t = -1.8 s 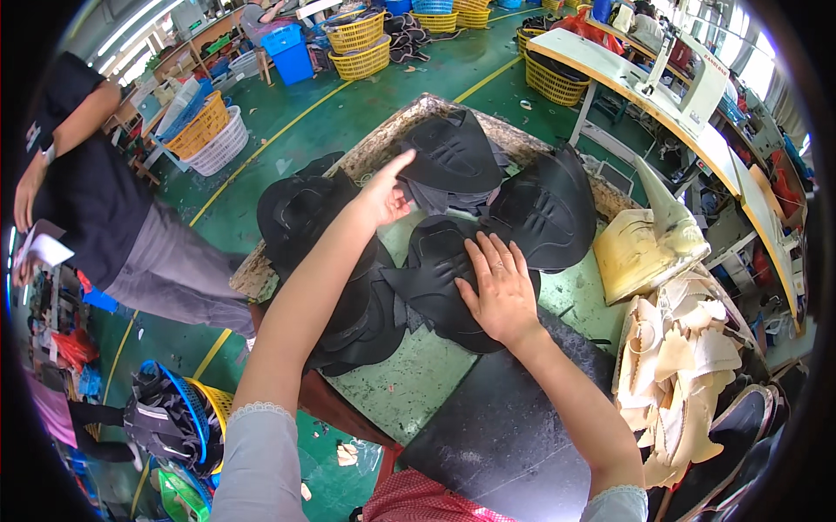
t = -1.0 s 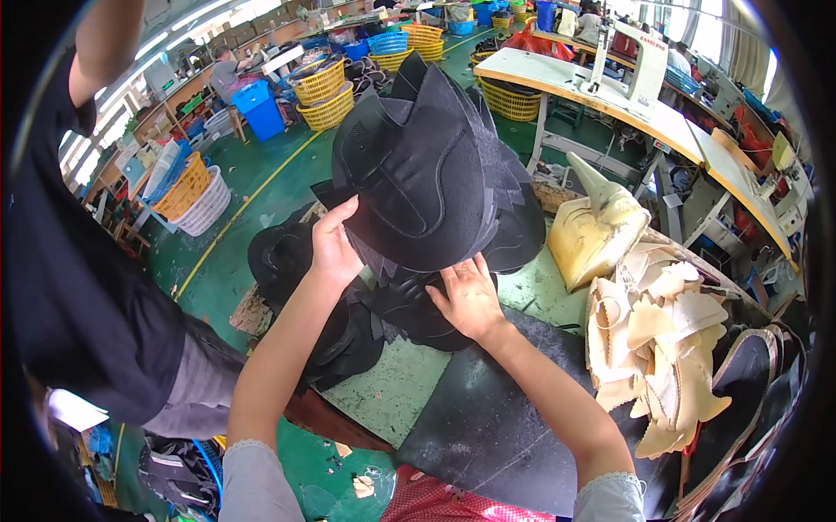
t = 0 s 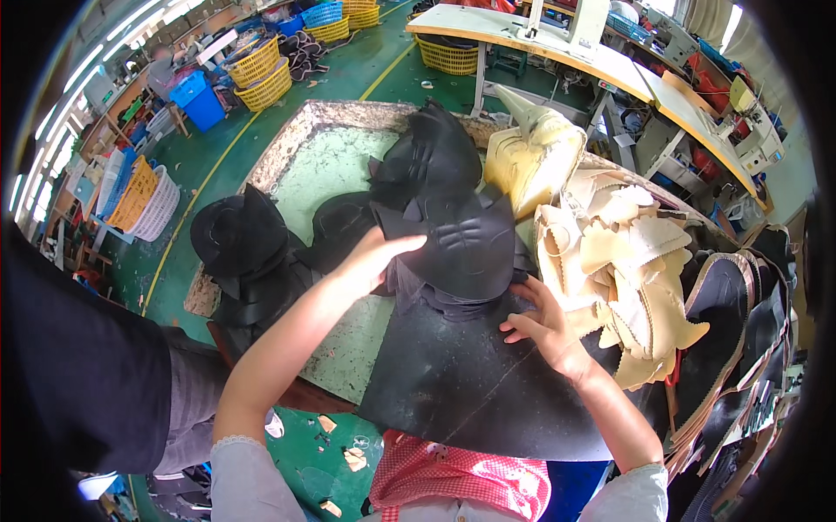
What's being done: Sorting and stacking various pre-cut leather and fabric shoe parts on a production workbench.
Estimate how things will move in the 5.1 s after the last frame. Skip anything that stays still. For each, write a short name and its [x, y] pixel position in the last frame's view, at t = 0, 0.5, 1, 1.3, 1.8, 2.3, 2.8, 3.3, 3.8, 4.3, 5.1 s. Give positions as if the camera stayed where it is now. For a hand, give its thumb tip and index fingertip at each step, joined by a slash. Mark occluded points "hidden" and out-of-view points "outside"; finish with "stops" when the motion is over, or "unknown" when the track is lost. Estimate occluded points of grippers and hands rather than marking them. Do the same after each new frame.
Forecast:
black shoe upper: hidden hidden [467, 221] [351, 151] [523, 414] stops
serrated white toe piece with tan backing: hidden hidden hidden hidden hidden [611, 303] [600, 333] [571, 433] [593, 367] [528, 368] [517, 467]
long curved tan serrated piece: hidden hidden hidden hidden [683, 322] [668, 327] [684, 374] [670, 373] [677, 315] stops
left hand: [422, 237]/[429, 229] [427, 246]/[407, 183] [444, 245]/[438, 243] [276, 149]/[281, 139] [545, 351]/[559, 321] [601, 327]/[617, 308] [574, 347]/[587, 346] [578, 425]/[573, 419] [569, 370]/[559, 364] [554, 427]/[549, 427] [480, 443]/[508, 428]
right hand: [512, 315]/[522, 279] [519, 336]/[529, 286] [477, 323]/[478, 290] [542, 297]/[526, 265] [651, 276]/[645, 266] [674, 316]/[673, 301] [716, 341]/[707, 350] [714, 336]/[696, 353] [619, 367]/[626, 353] [566, 427]/[568, 415] [565, 457]/[573, 423]

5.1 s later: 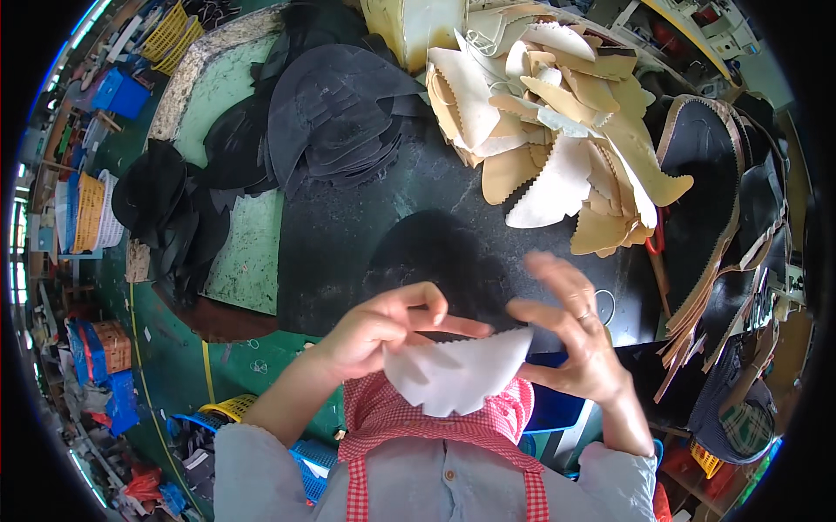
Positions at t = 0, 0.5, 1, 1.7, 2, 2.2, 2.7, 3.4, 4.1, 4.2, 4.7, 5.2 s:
black shoe upper: hidden [342, 103] [349, 89] [455, 293] stops
serrated white toe piece with tan backing: [457, 371] [434, 251] [434, 252] hidden hidden hidden hidden hidden hidden hidden hidden hidden
serrated white toe piece with tan backing: hidden hidden hidden [550, 107] [552, 137] [549, 169] [517, 164] [512, 310] [433, 189] [459, 173] [518, 231] [448, 324]
white and tan serrated piece: hidden hidden hidden [581, 230] [581, 230] [581, 230] [575, 216] [605, 191] stops
left hand: [403, 342]/[434, 319] [402, 260]/[388, 274] [347, 163]/[335, 92] [424, 308]/[433, 292] [538, 159]/[526, 115] [529, 170]/[529, 153] [487, 144]/[497, 132] [469, 256]/[475, 279] [483, 281]/[469, 279] [495, 279]/[468, 282] [491, 299]/[463, 301] [390, 335]/[425, 315]
right hand: [529, 352]/[523, 306] [476, 259]/[494, 276] [565, 185]/[598, 151] [591, 160]/[597, 133] [583, 190]/[589, 156] [611, 141]/[614, 144] [570, 155]/[567, 155] [492, 288]/[497, 277] [494, 284]/[492, 262] [496, 285]/[495, 265] [490, 314]/[490, 298] [537, 342]/[543, 265]

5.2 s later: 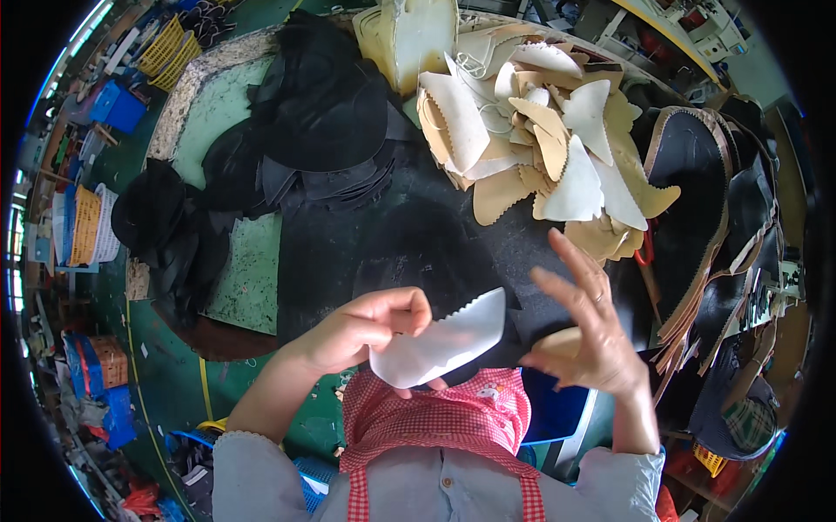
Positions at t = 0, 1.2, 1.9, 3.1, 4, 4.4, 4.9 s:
black shoe upper: [333, 117] [335, 112] [318, 111] [419, 279] stops
serrated white toe piece with tan backing: [441, 342] [449, 226] stops
serrated white toe piece with tan backing: hidden hidden hidden [505, 256] [471, 232] [512, 256] [447, 355]
left hand: [386, 353]/[420, 334] [360, 178]/[351, 134] [268, 111]/[264, 110] [481, 289]/[472, 308] [491, 311]/[490, 308] [513, 327]/[490, 329] [395, 356]/[426, 329]
right hand: [529, 355]/[531, 282] [473, 294]/[467, 265] [358, 229]/[347, 179] [538, 230]/[557, 194] [511, 315]/[512, 298] [510, 330]/[511, 314] [524, 360]/[511, 318]

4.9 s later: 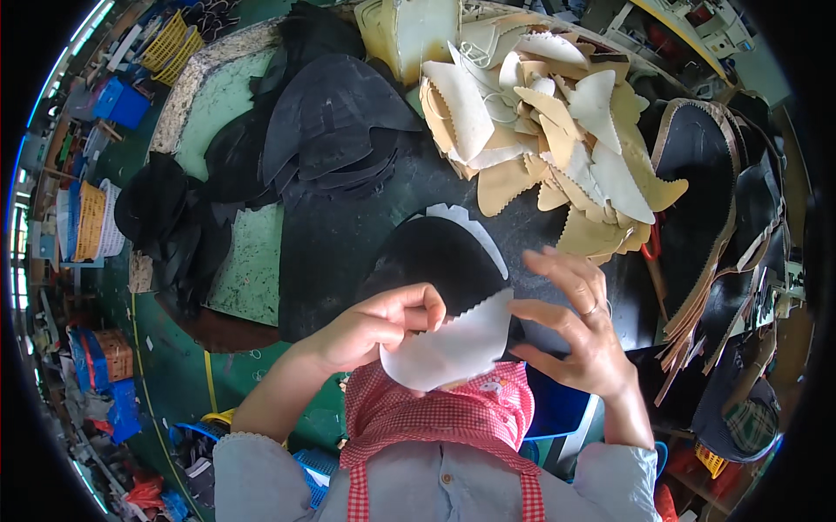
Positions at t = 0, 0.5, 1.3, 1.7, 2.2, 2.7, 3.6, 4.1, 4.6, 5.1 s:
black shoe upper: [336, 115] [336, 115] [336, 115] [336, 115] [336, 115] [417, 189] [435, 260] stops
serrated white toe piece with tan backing: [451, 347] [445, 270] [476, 351] [431, 265] [447, 215] stops
serrated white toe piece with tan backing: hidden hidden hidden hidden [457, 108] [518, 62] [428, 237] [499, 235] [496, 276] [481, 239]
left hand: [397, 348]/[429, 320] [409, 322]/[407, 257] [409, 363]/[459, 318] [385, 264]/[380, 285] [358, 206]/[336, 190] [385, 292]/[398, 253] [462, 302]/[459, 305] [497, 309]/[463, 311] [458, 301]/[460, 322] [479, 315]/[472, 313]
right hand: [528, 354]/[515, 311] [485, 315]/[489, 300] [537, 331]/[542, 300] [478, 269]/[492, 267] [478, 225]/[508, 223] [513, 108]/[514, 113] [481, 301]/[481, 283] [493, 318]/[488, 294] [505, 311]/[501, 293] [500, 323]/[498, 297]

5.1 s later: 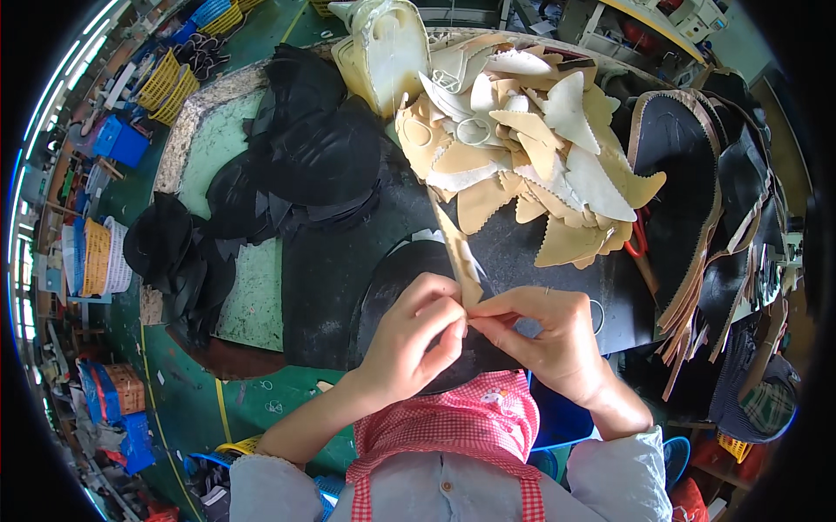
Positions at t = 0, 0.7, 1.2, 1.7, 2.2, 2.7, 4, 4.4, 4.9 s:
black shoe upper: hidden hidden hidden hidden hidden [330, 156] [330, 156] [330, 150] [312, 166]
serrated white toe piece with tan backing: [457, 254] [459, 297] [458, 329] [434, 333] [421, 291] [417, 281] [423, 276] stops
serrated white toe piece with tan backing: hidden hidden hidden hidden hidden hidden hidden [521, 115] [408, 210]
tan backing paper: hidden [511, 297] [609, 321] stops
left hand: [463, 326]/[457, 324] [449, 322]/[458, 310] [404, 330]/[454, 317] [396, 344]/[452, 318] [403, 286]/[385, 298] [392, 273]/[370, 276] [349, 214]/[349, 169] [331, 197]/[330, 179] [264, 170]/[268, 176]
right hand: [483, 331]/[478, 307] [542, 264]/[529, 279] [521, 359]/[519, 324] [478, 347]/[491, 329] [443, 269]/[454, 252] [436, 258]/[445, 241] [521, 143]/[536, 116] [533, 126]/[536, 116] [403, 224]/[396, 212]

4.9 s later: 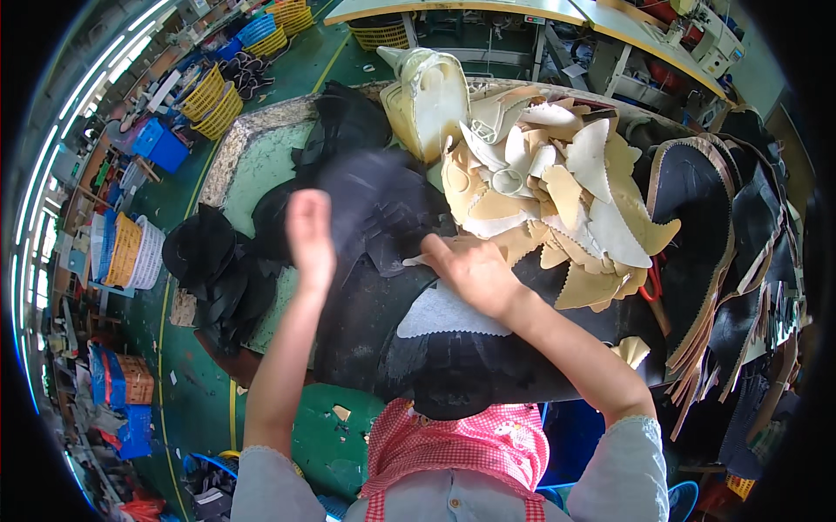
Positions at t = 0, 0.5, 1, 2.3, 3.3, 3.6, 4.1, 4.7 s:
black shoe upper: [359, 202] [462, 345] [462, 345] [462, 345] hidden hidden hidden hidden
black shoe upper: hidden [379, 212] [379, 212] [379, 212] [485, 331] [489, 355] stops
serrated white toe piece with tan backing: [444, 251] [495, 252] [452, 269] [477, 341] hidden hidden hidden hidden
serrated white toe piece with tan backing: hidden hidden hidden [561, 195] [600, 180] [515, 252] [509, 297] [476, 315]
white and tan serrated piece: hidden hidden hidden hidden hidden [583, 247] [583, 273] [538, 249]
left hand: [315, 201]/[317, 206] [431, 287]/[425, 272] [478, 313]/[476, 327] [400, 296]/[437, 330] [448, 394]/[470, 349] [510, 283]/[499, 221] [509, 291]/[490, 295] [467, 296]/[452, 309]
right hand: [439, 263]/[433, 251] [521, 261]/[499, 247] [495, 324]/[491, 307] [520, 337]/[531, 335] [622, 197]/[613, 197] [629, 238]/[613, 242] [580, 292]/[583, 264] [583, 240]/[582, 226]

